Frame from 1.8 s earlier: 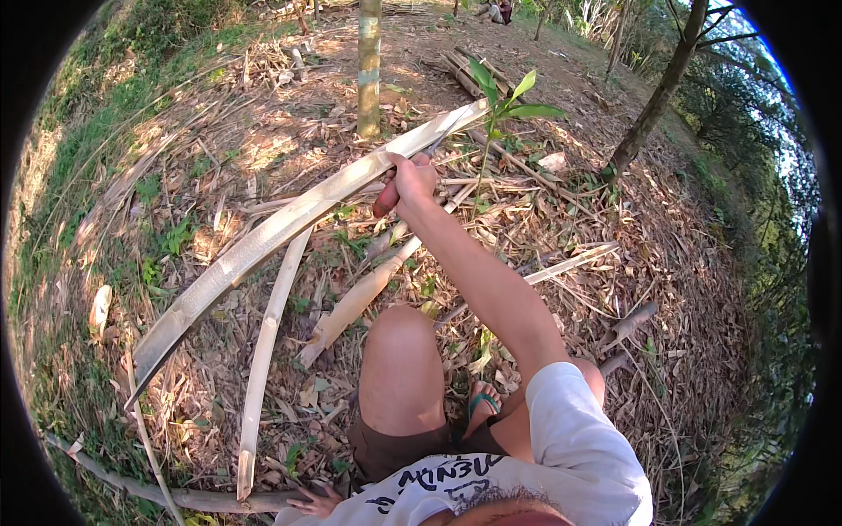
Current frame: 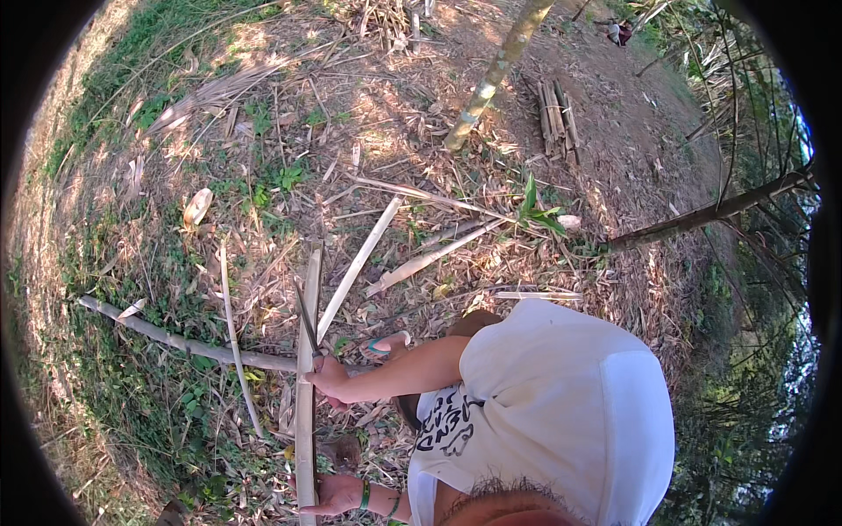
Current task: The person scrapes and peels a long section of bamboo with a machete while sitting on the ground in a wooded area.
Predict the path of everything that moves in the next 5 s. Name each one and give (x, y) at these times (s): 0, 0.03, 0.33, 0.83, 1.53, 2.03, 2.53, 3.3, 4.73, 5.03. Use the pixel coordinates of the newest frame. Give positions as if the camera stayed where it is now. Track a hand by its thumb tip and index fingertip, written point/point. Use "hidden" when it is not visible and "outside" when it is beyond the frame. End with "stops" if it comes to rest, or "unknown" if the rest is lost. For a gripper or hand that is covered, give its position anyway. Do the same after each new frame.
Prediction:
long split bamboo section: (305, 408) (301, 410) (277, 490) outside outside outside outside outside (312, 498) (316, 494)
machete: (311, 334) (305, 336) (259, 394) (340, 252) (221, 323) (223, 301) (195, 369) (179, 418) hidden (283, 502)
left hand: (297, 506)/(287, 490) (292, 511)/(282, 495) outside outside outside outside outside outside (325, 505)/(318, 509) (330, 499)/(324, 504)
right hand: (307, 376)/(316, 375) (301, 381)/(311, 380) (270, 419)/(280, 420) (360, 270)/(363, 265) (242, 321)/(244, 309) (229, 298)/(227, 288) (202, 366)/(198, 357) (181, 405)/(175, 398) (278, 492)/(272, 488) (285, 495)/(282, 494)

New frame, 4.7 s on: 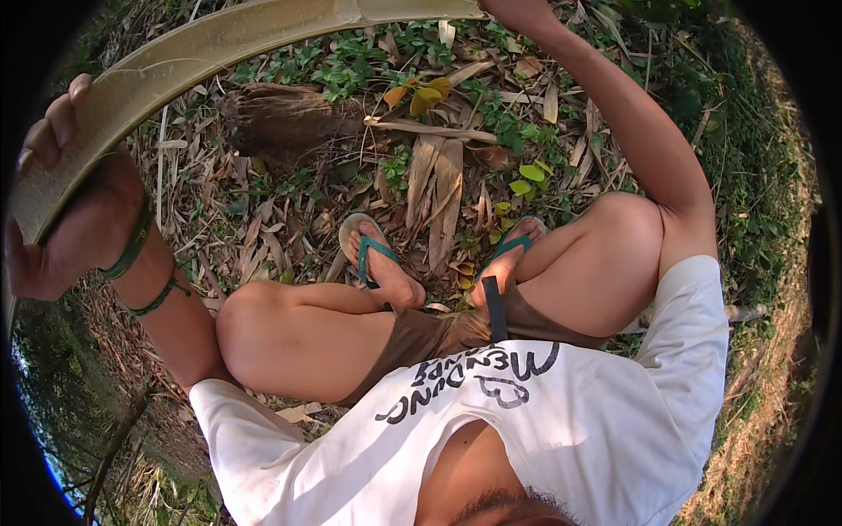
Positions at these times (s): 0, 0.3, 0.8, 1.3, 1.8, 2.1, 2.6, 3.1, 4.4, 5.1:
long split bamboo section: (164, 68) (129, 131) (49, 172) (34, 222) hidden hidden (48, 168) (31, 230) (138, 121) (261, 87)
machete: hidden outside outside outside (418, 9) (418, 18) (428, 47) (426, 63) outside (544, 18)
right hand: outside outside outside (358, 12)/(386, 47) (416, 54)/(420, 88) (404, 63)/(401, 95) (416, 85)/(413, 116) (407, 100)/(406, 132) outside (460, 36)/(465, 49)

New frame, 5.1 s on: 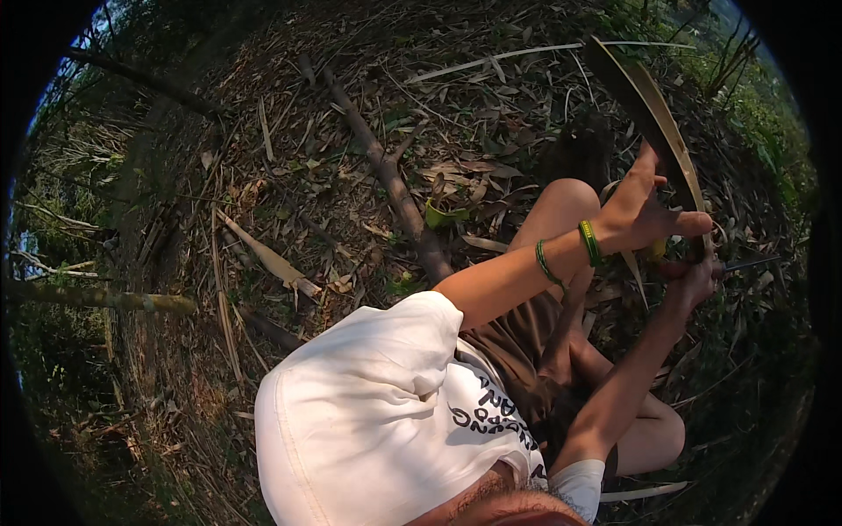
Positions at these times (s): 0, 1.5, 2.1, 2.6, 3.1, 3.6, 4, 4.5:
long split bamboo section: (674, 158) (669, 261) (680, 152) (748, 156) (683, 281) (670, 307) (678, 296) (668, 278)
machete: (737, 266) (634, 248) (700, 254) (709, 272) (676, 270) (676, 279) (686, 291) (643, 285)
left hand: (697, 222)/(668, 135) (630, 236)/(615, 198) outside unknown
right hand: (706, 238)/(701, 245) (647, 305)/(635, 322) (678, 286)/(654, 300) (684, 293)/(656, 304) (656, 334)/(638, 350) (659, 334)/(646, 360) (669, 335)/(654, 362) (662, 339)/(654, 368)

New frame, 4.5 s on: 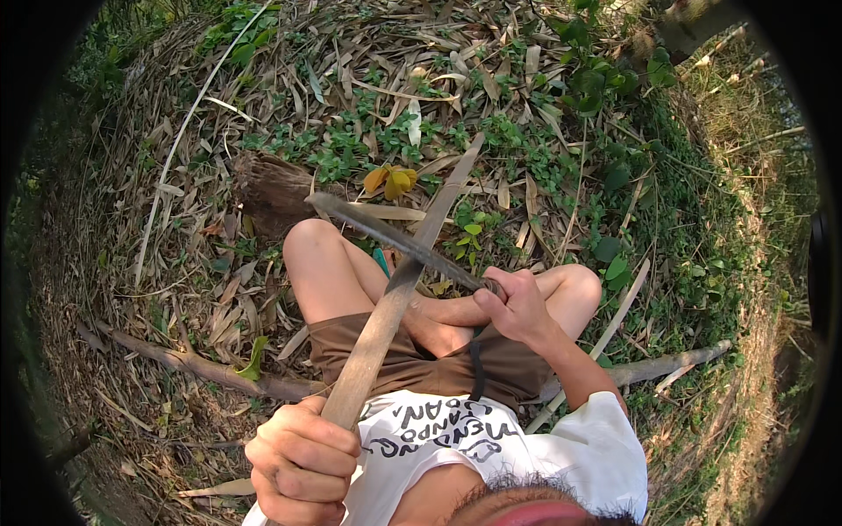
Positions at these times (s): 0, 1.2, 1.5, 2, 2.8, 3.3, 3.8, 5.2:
long split bamboo section: (388, 316) (388, 318) (398, 326) (387, 316) (385, 300) (400, 300) (396, 308) (415, 312)
machete: (414, 250) (449, 207) (471, 185) (436, 212) (441, 200) (478, 173) (453, 186) (498, 170)
left hand: (352, 522)/(330, 504) (331, 503)/(330, 493) (341, 504)/(344, 493) (330, 504)/(338, 494) (296, 497)/(316, 492) (296, 498)/(326, 496) (298, 487)/(322, 490) (311, 478)/(349, 490)
right hand: (479, 274)/(503, 290) (501, 235)/(531, 251) (509, 210)/(542, 229) (504, 219)/(541, 233) (504, 210)/(539, 227) (517, 196)/(552, 213) (504, 198)/(549, 207) (526, 163)/(583, 156)

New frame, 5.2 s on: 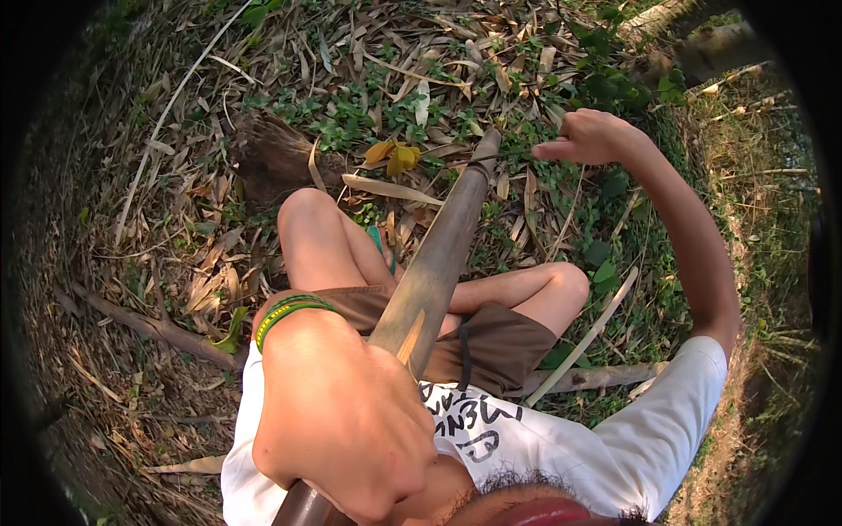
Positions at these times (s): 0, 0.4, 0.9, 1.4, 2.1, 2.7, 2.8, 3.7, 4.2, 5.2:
long split bamboo section: (424, 292) (362, 266) (385, 267) (432, 322) (458, 341) (461, 297) (454, 304) (453, 297) (445, 280) (444, 246)
machete: (503, 155) (506, 115) (482, 129) (370, 204) (321, 209) (430, 147) (349, 206) (415, 172) (445, 151) (500, 133)
left hand: (307, 473)/(350, 485) (263, 447)/(253, 431) (236, 364)/(170, 299) (351, 453)/(311, 449) (398, 454)/(386, 461) (393, 452)/(370, 464) (391, 458)/(359, 459) (409, 450)/(381, 461) (381, 446)/(351, 453) (344, 421)/(297, 415)
right hand: (533, 152)/(589, 152) (552, 173)/(554, 211) (503, 220)/(483, 250) (442, 298)/(453, 305) (449, 297)/(462, 306) (471, 238)/(470, 266) (458, 278)/(461, 290) (480, 222)/(484, 241) (483, 192)/(488, 214) (504, 163)/(507, 194)

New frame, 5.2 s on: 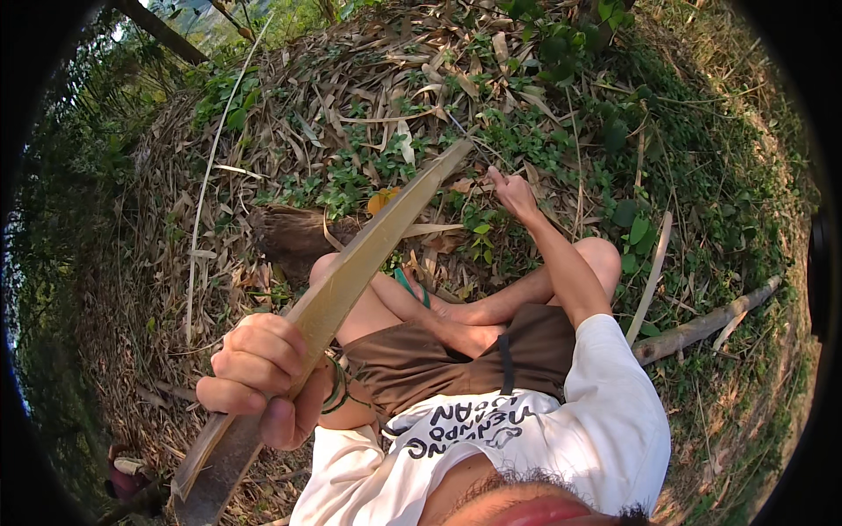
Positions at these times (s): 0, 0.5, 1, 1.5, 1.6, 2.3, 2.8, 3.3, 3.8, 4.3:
long split bamboo section: (342, 283) (334, 342) (321, 325) (350, 335) (356, 329) (343, 317) (341, 297) (330, 289) (321, 281) (236, 291)
machete: (476, 142) (382, 208) (375, 202) (389, 208) (438, 165) (411, 198) (442, 177) (474, 151) (488, 156) (429, 151)
left hand: (291, 408)/(261, 402) outside (250, 484)/(214, 481) (310, 521)/(278, 518) (309, 514)/(273, 511) (292, 505)/(263, 511) (262, 486)/(231, 486) (239, 484)/(210, 491) (220, 459)/(175, 458) (114, 509)/(91, 332)
right hand: (491, 167)/(509, 194) (436, 249)/(452, 272) (430, 248)/(455, 262) (448, 250)/(462, 259) (468, 207)/(474, 231) (458, 236)/(474, 249) (463, 204)/(475, 219) (483, 174)/(490, 201) (499, 171)/(508, 195) (451, 204)/(453, 237)

